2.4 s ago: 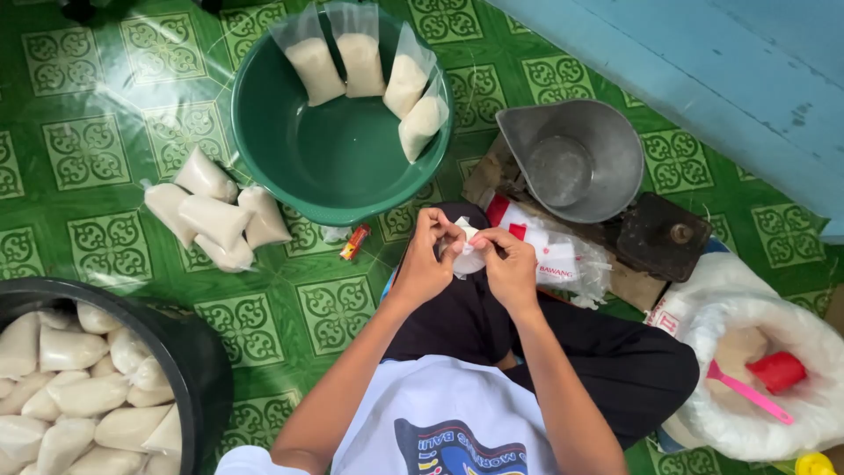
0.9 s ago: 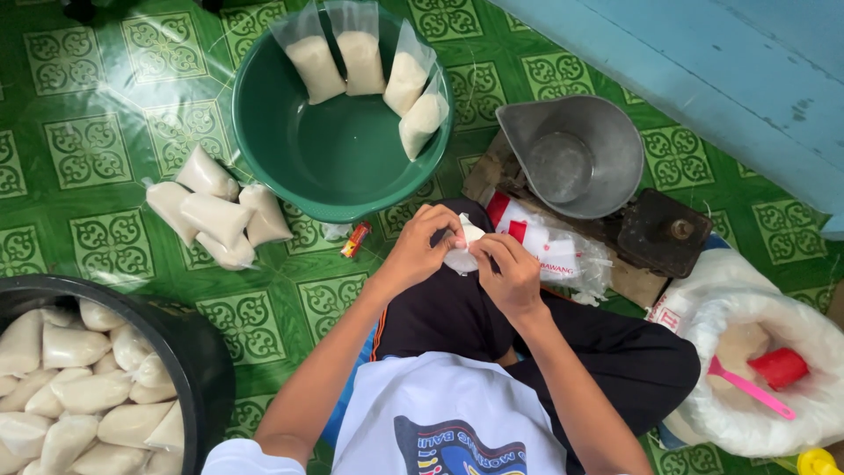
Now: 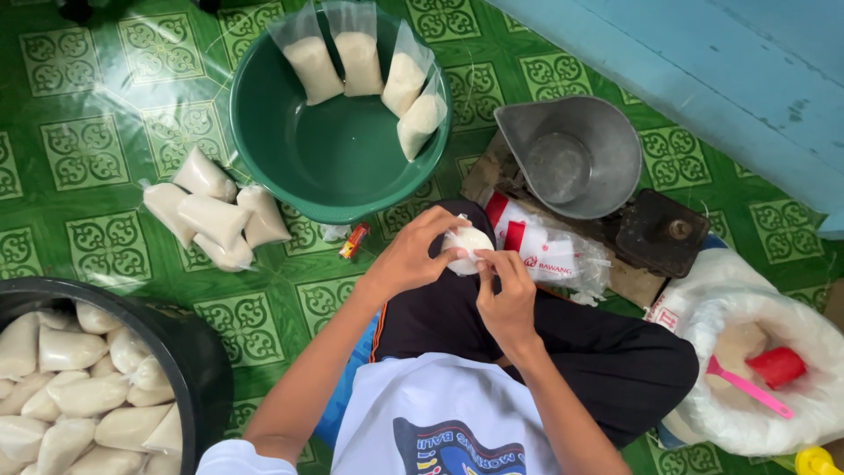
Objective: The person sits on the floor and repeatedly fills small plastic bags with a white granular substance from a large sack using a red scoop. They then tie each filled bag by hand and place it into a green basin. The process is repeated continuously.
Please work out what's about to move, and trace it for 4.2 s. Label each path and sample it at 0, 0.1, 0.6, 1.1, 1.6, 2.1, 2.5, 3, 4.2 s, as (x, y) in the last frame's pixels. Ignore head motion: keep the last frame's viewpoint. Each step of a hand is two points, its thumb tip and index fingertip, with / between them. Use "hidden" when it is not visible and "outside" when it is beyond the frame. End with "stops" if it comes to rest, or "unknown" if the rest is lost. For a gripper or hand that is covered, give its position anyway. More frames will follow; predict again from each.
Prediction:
small plastic bag of white granules: (467, 247) (468, 248) (470, 247) (468, 246) (465, 245) (515, 229) (574, 184) (573, 202) (559, 241)
left hand: (469, 252)/(467, 230) (465, 249)/(466, 239) (469, 241)/(457, 245) (463, 236)/(454, 239) (479, 270)/(467, 218) (542, 295)/(505, 226) (531, 313)/(514, 184) (560, 299)/(528, 203) (513, 243)/(579, 230)
right hand: (480, 259)/(476, 254) (481, 258)/(477, 253) (474, 256)/(479, 262) (474, 257)/(482, 263) (509, 269)/(489, 279) (568, 246)/(503, 221) (564, 245)/(569, 171) (558, 292)/(570, 186) (701, 247)/(565, 179)

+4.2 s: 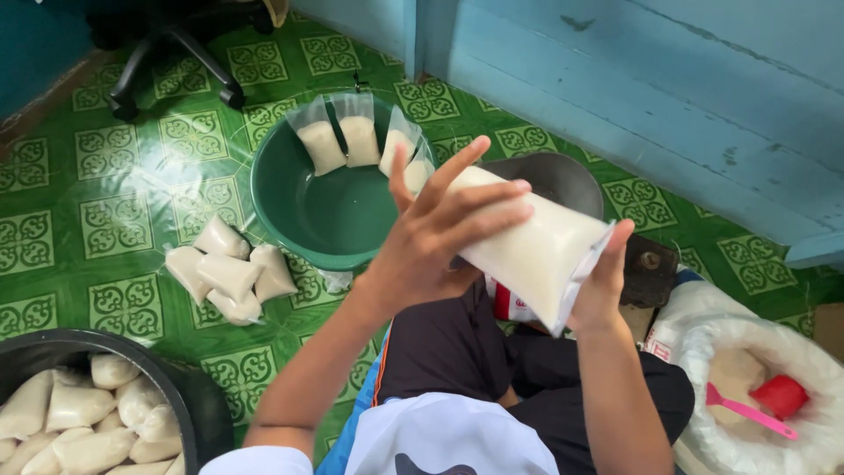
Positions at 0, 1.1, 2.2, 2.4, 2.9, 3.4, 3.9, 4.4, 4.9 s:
small plastic bag of white granules: (527, 247) (398, 263) (226, 252) (209, 243) stops
left hand: (483, 234)/(526, 210) (310, 375)/(286, 397) (299, 370)/(286, 392) (299, 368)/(286, 391) (305, 370)/(293, 393) (301, 377)/(293, 404) (301, 371)/(291, 397) (296, 365)/(283, 388) (439, 273)/(416, 251)
right hand: (628, 230)/(526, 198) (421, 266)/(384, 257) (216, 267)/(227, 233) (208, 262)/(211, 230) (206, 257)/(197, 234) (218, 261)/(206, 240) (249, 318)/(237, 291) (437, 357)/(431, 344) (547, 354)/(537, 344)

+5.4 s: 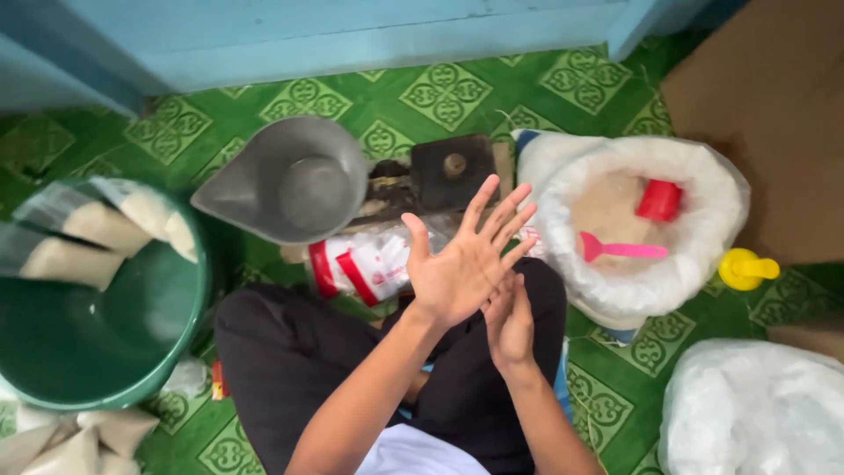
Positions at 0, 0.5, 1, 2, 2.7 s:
left hand: (401, 218)/(496, 175) (658, 223)/(673, 172) (789, 87)/(799, 60) (481, 228)/(491, 241) (257, 441)/outside
right hand: (523, 274)/(489, 250) (767, 219)/(683, 181) (721, 185)/(743, 175) (689, 236)/(702, 237) (334, 320)/(327, 310)

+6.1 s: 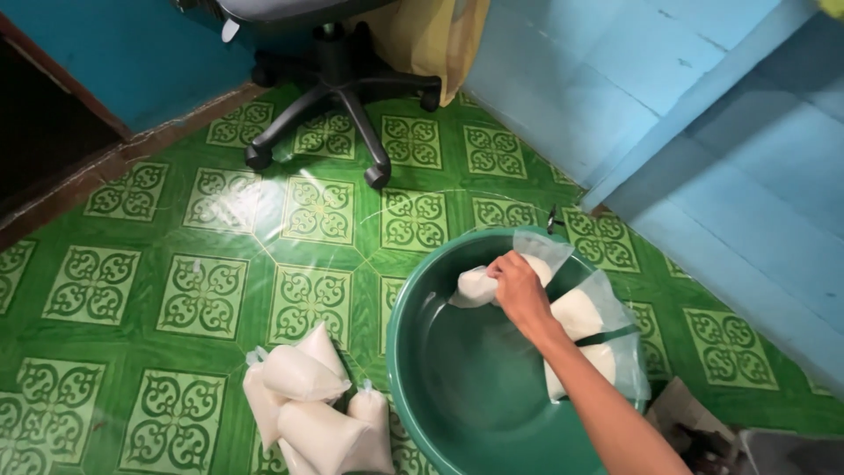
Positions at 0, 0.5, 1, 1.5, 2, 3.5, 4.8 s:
small plastic bag of white granules: (477, 285) (527, 317) outside outside outside outside outside
right hand: (495, 272)/(494, 277) (545, 295)/(547, 304) outside outside outside outside outside

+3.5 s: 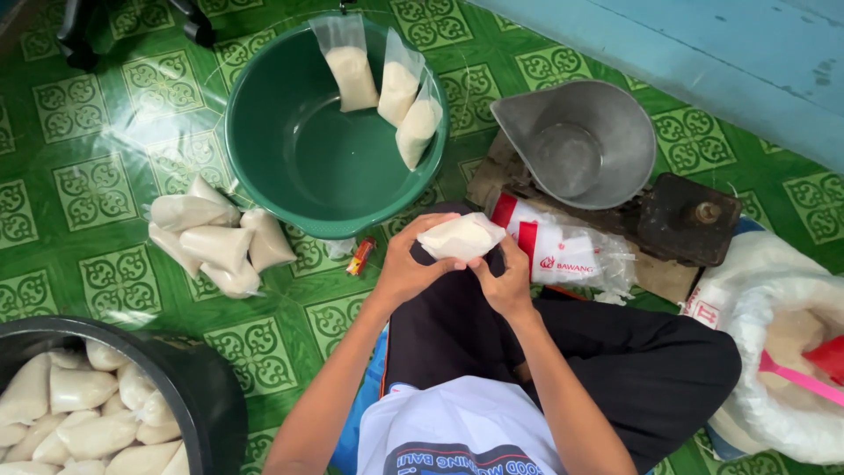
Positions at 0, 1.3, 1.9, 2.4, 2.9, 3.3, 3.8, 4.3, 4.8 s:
small plastic bag of white granules: (460, 239) (491, 208) (466, 220) (463, 227) (451, 245) (454, 267) (458, 268) (460, 263) (464, 269)
left hand: (468, 265)/(452, 210) (477, 271)/(459, 230) (488, 292)/(459, 210) (481, 280)/(452, 217) (477, 274)/(449, 234) (488, 293)/(468, 244) (478, 295)/(467, 246) (442, 263)/(436, 253) (477, 320)/(487, 227)
right hand: (467, 257)/(478, 224) (488, 294)/(510, 198) (472, 281)/(482, 256) (469, 270)/(471, 247) (468, 293)/(476, 236) (481, 255)/(483, 258) (479, 251)/(482, 271) (491, 235)/(491, 258) (509, 240)/(507, 257)

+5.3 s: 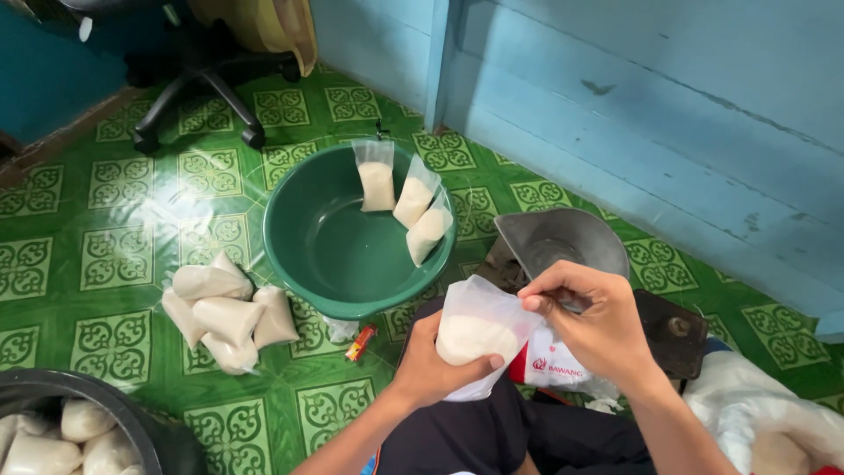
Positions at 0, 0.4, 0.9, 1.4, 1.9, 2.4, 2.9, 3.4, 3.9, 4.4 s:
small plastic bag of white granules: (480, 335) (476, 344) (495, 379) (480, 392) (474, 420) (492, 452) (491, 402) (478, 350) (499, 360) (508, 454)
left hand: (499, 361)/(481, 329) (493, 370)/(481, 334) (503, 410)/(490, 379) (495, 425)/(491, 386) (480, 454)/(484, 414) outside/(497, 434) (506, 431)/(505, 380) (497, 369)/(476, 335) (529, 403)/(489, 337) outside/(509, 385)
right hand: (523, 296)/(526, 305) (528, 315)/(523, 316) (534, 425)/(533, 354) (496, 426)/(539, 403) (521, 438)/(562, 447) (581, 460)/(618, 467) (559, 409)/(569, 404) (554, 343)/(557, 299) (530, 376)/(489, 343) (548, 378)/(494, 343)

